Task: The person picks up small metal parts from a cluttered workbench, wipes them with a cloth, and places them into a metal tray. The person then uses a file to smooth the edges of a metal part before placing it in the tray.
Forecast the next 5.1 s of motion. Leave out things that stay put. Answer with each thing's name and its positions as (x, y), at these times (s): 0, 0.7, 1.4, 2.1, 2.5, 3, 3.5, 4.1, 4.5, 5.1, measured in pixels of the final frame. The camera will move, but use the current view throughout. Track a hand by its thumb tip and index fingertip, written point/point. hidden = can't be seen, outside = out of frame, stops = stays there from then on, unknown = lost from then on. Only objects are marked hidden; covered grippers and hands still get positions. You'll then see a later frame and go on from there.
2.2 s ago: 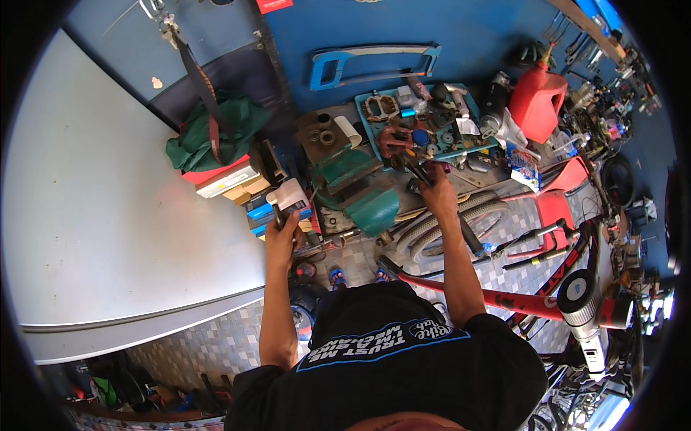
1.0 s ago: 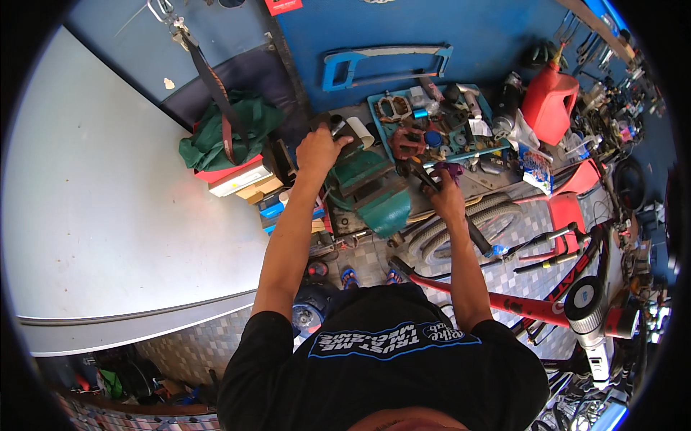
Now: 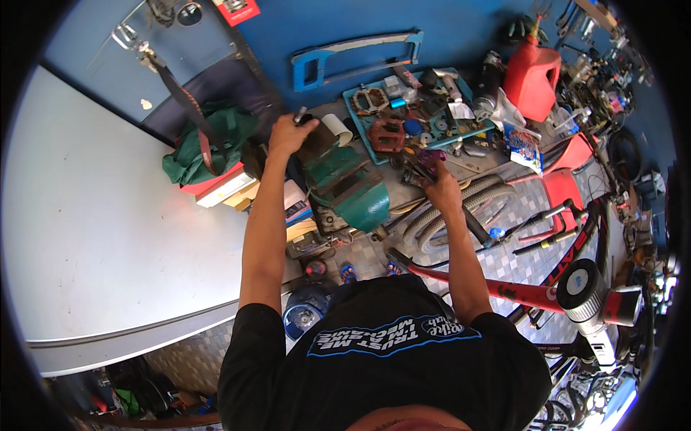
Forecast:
black-handled hammer: (421, 171) (381, 160) (384, 165) (402, 180) (402, 180) hidden hidden hidden hidden hidden
short steel rod: (300, 114) (270, 193) (271, 210) (435, 286) (423, 361) (385, 392) (397, 423) outside outside hidden
bunch of small metal rings and sleeves: (288, 158) (300, 206) (305, 224) (435, 304) (414, 370) (377, 400) (381, 427) outside outside (549, 416)
dark metal cylinder: (307, 143) (298, 187) (303, 204) (430, 317) (404, 373) (393, 407) (385, 429) outside outside (557, 406)
left hand: (318, 123)/(299, 121) (287, 183)/(297, 178) (290, 205)/(301, 196) (434, 314)/(440, 312) (408, 377)/(413, 370) (375, 404)/(373, 395) outside/(386, 427) outside outside (564, 400)/(558, 406)
right hand: (422, 178)/(431, 166) (382, 165)/(387, 157) (375, 163)/(385, 147) (441, 284)/(453, 279) (397, 357)/(407, 356) (369, 412)/(377, 412) outside outside outside outside/(530, 430)

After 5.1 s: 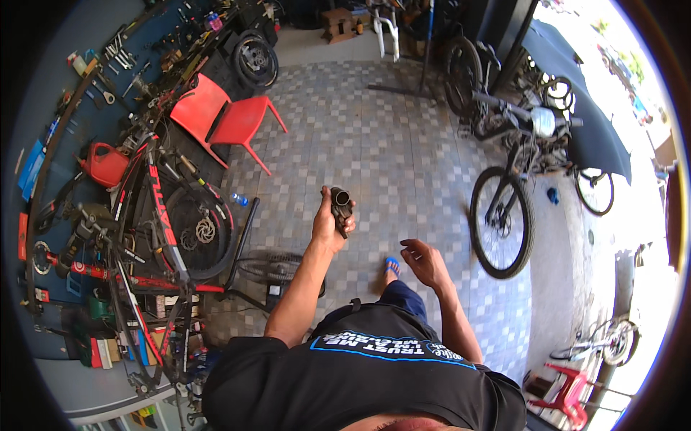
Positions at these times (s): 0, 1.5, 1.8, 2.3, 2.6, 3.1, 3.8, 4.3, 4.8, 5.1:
short steel rod: hidden (270, 26) hidden hidden hidden (251, 0) (242, 6) stops
bunch of small metal rings and sleeves: (341, 219) (277, 29) (269, 16) outside outside outside (244, 5) stops
dark metal cylinder: (341, 198) (276, 12) (266, 2) outside outside outside outside stops
blue T-handle hex key: hidden hidden hidden hidden (232, 4) (232, 4) (232, 4) (232, 7) (232, 0) outside
left hand: (321, 187)/(345, 195) (275, 22)/(281, 28) (262, 12)/(271, 16) outside outside outside (245, 4)/(243, 6) stops
right hand: (403, 252)/(404, 243) (283, 19)/(280, 17) (270, 8)/(268, 7) outside outside outside outside (238, 9)/(239, 9) (238, 2)/(239, 3) outside

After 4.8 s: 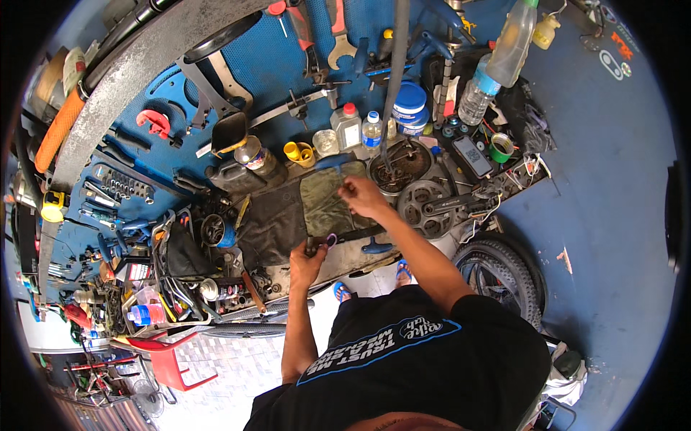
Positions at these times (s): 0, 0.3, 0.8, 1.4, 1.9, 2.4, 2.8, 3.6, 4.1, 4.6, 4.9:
short steel rod: (310, 245) (313, 244) (313, 246) (307, 246) (311, 240) (309, 243) (310, 243) (310, 241) (305, 242) (279, 282) (292, 262)
bunch of small metal rings and sleeves: (314, 249) (317, 249) (319, 249) (312, 250) (315, 246) (312, 247) (314, 248) (314, 246) (309, 245) (285, 281) (270, 292)
blue T-handle hex key: (335, 163) (441, 94) (432, 37) hidden hidden hidden hidden hidden hidden hidden hidden
blue T-handle hex key: (377, 248) (377, 248) (377, 248) (374, 247) (372, 205) (370, 100) (355, 44) (364, 44) hidden hidden hidden
purple-handled scissors: (329, 240) (329, 240) (329, 240) (329, 240) (329, 240) (329, 240) (329, 240) (329, 240) (329, 240) (319, 242) (271, 267)
left hand: (326, 245)/(324, 244) (328, 245)/(327, 244) (329, 247)/(327, 245) (322, 249)/(321, 247) (326, 243)/(324, 241) (323, 245)/(322, 243) (325, 245)/(324, 242) (324, 244)/(323, 242) (318, 243)/(309, 237) (291, 278)/(287, 276) (279, 290)/(276, 285)
right hand: (343, 188)/(347, 190) (439, 105)/(437, 105) (433, 42)/(435, 43) (378, 245)/(373, 232) (383, 216)/(376, 199) (372, 93)/(371, 83) (341, 37)/(351, 35) (349, 42)/(362, 34) (328, 205)/(327, 193) (324, 251)/(325, 238) (260, 272)/(274, 268)

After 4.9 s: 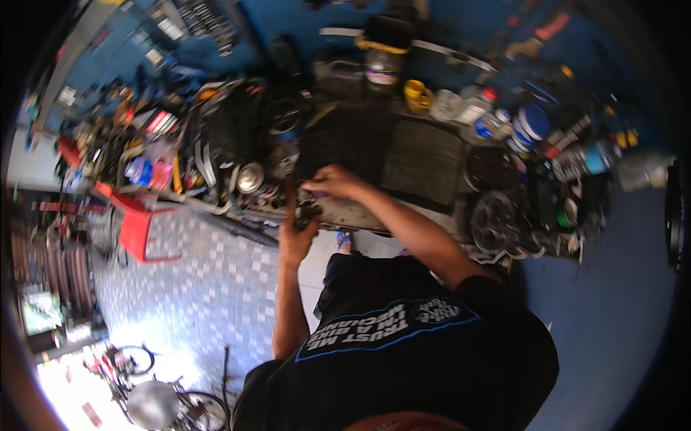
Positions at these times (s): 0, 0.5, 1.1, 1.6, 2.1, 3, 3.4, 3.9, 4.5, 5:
short steel rod: (345, 195) (386, 172) (417, 150) (438, 135) (349, 153) (349, 185) (347, 184) (354, 179) (364, 182) (370, 179)
bunch of small metal rings and sleeves: (306, 215) hidden hidden hidden hidden hidden hidden (363, 202) (371, 205) hidden
purple-handled scissors: (317, 190) (288, 192) stops
oval metal parts tray: (490, 169) (490, 169) (478, 163) (482, 155) (413, 176) (400, 207) (403, 206) (409, 206) stops
thin quick-release skewer: (495, 156) (495, 156) (495, 156) (495, 156) (495, 156) (495, 156) (495, 156) (495, 156) (406, 202) (407, 201)
left hand: (317, 218)/(315, 210) (406, 177)/(399, 183) (446, 157)/(433, 166) (445, 149)/(433, 157) (361, 165)/(354, 169) (356, 194)/(347, 192) (358, 191)/(347, 185) (370, 182)/(368, 188) (380, 187)/(376, 192) (382, 187)/(378, 183)
right hand: (302, 189)/(315, 191) (490, 155)/(494, 152) (505, 160)/(505, 159) (506, 155)/(505, 150) (449, 177)/(454, 173) (435, 213)/(442, 207) (441, 211)/(448, 203) (423, 207)/(425, 197) (411, 228)/(417, 216) (417, 213)/(420, 206)

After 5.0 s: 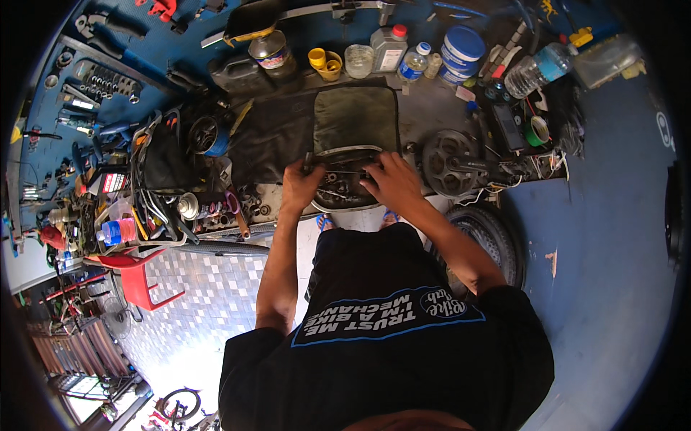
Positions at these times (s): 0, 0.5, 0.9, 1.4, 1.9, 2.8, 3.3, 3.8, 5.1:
short steel rod: (308, 162) (291, 170) (297, 169) (297, 165) (290, 170) (292, 173) (307, 168) (338, 158) hidden
bunch of small metal rings and sleeves: hidden hidden hidden (314, 190) (309, 193) (312, 193) (330, 178) (367, 162) (402, 151)
thin quick-release skewer: (349, 172) (397, 137) (433, 111) (433, 111) (433, 111) hidden hidden hidden hidden
rusty sprocket cassette: (364, 178) (364, 178) (364, 178) (364, 178) (389, 168) (439, 95) (424, 98) stops
left hand: (322, 166)/(319, 163) (309, 171)/(314, 170) (315, 170)/(317, 172) (316, 166)/(315, 170) (309, 170)/(312, 170) (309, 173)/(312, 173) (311, 161)/(336, 154) (347, 161)/(356, 158) (370, 178)/(367, 159)
right hand: (365, 181)/(367, 173) (408, 118)/(409, 113) (397, 145)/(395, 137) (364, 196)/(369, 179) (379, 173)/(383, 169) (435, 87)/(443, 92) (399, 110)/(401, 99) (368, 171)/(368, 149) (394, 159)/(399, 142)

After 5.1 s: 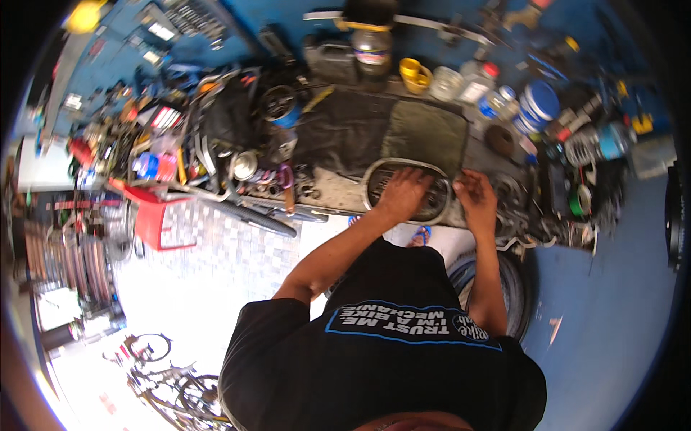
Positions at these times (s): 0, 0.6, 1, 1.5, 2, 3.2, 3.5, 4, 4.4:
bunch of small metal rings and sleeves: (462, 181) (360, 169) (405, 144) (396, 133) hidden hidden (339, 130) hidden hidden
black bicycle saddle: (208, 135) (208, 135) (208, 135) (208, 135) (208, 135) (208, 135) (211, 135) (157, 123) (177, 134)
dark olive cloth: (234, 113) (234, 113) (234, 113) (234, 113) (234, 113) (234, 113) (234, 113) (235, 113) (244, 92)
dark grey rag: hidden hidden hidden hidden (207, 121) (188, 116) (193, 126) (193, 126) hidden
left hand: (424, 196)/(428, 178) (303, 174)/(292, 153) (193, 166)/(190, 163) (195, 141)/(193, 136) (204, 137)/(205, 129) (180, 105)/(179, 97) (231, 159)/(202, 124) (176, 147)/(149, 126) (195, 161)/(170, 139)
right hand: (453, 185)/(461, 172) (368, 162)/(365, 155) (418, 136)/(404, 131) (402, 122)/(396, 117) (360, 128)/(366, 120) (342, 134)/(352, 125) (340, 114)/(341, 110) (238, 130)/(233, 109) (242, 41)/(246, 38)

